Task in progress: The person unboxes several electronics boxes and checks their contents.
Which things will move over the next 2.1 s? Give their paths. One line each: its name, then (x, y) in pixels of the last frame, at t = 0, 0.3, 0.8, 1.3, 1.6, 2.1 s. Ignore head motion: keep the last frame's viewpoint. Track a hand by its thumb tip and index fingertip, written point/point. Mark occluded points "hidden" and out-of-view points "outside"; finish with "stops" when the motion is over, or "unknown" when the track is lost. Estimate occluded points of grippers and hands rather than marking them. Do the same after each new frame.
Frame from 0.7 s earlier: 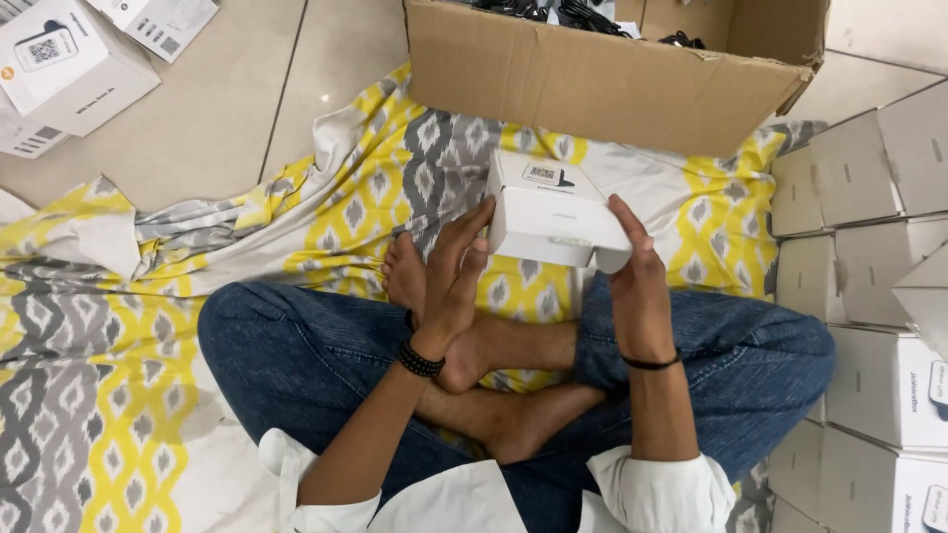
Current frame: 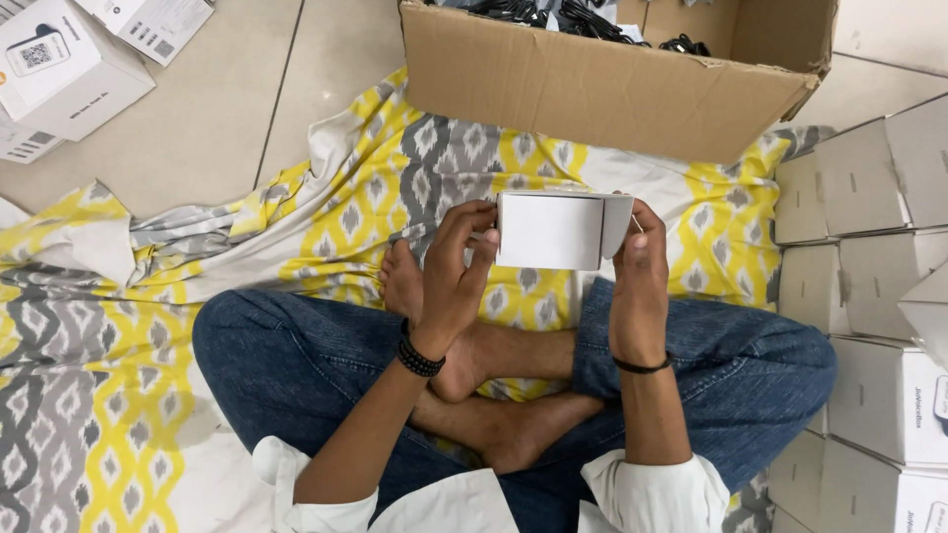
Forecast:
small white electronics box: (560, 230) (561, 228) (554, 226) (635, 243) outside outside
left hand: (495, 231)/(500, 214) (490, 219)/(498, 219) (499, 224)/(499, 193) (598, 261)/(574, 186) (924, 413)/outside (935, 449)/outside
right hand: (642, 236)/(625, 203) (647, 232)/(627, 211) (617, 237)/(610, 205) (659, 281)/(721, 226) (941, 474)/outside (925, 504)/outside

